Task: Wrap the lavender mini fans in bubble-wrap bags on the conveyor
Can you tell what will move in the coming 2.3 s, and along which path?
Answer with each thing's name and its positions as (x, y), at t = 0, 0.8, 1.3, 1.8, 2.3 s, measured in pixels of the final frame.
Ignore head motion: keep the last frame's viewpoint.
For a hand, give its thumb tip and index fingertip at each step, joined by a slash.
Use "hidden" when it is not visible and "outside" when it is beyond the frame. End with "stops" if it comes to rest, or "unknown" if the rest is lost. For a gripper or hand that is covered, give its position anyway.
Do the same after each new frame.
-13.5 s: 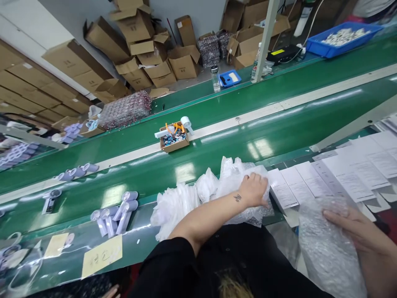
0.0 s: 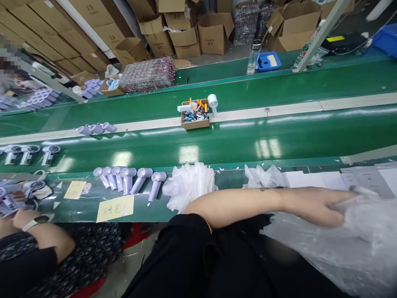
bunch of white bubble-wrap bags: (354, 240) (253, 199) (226, 189) (218, 190) (213, 185)
left hand: (337, 219)/(373, 218) (205, 156)/(224, 155) (217, 197)/(207, 185) (185, 197)/(190, 190) (176, 191)/(175, 181)

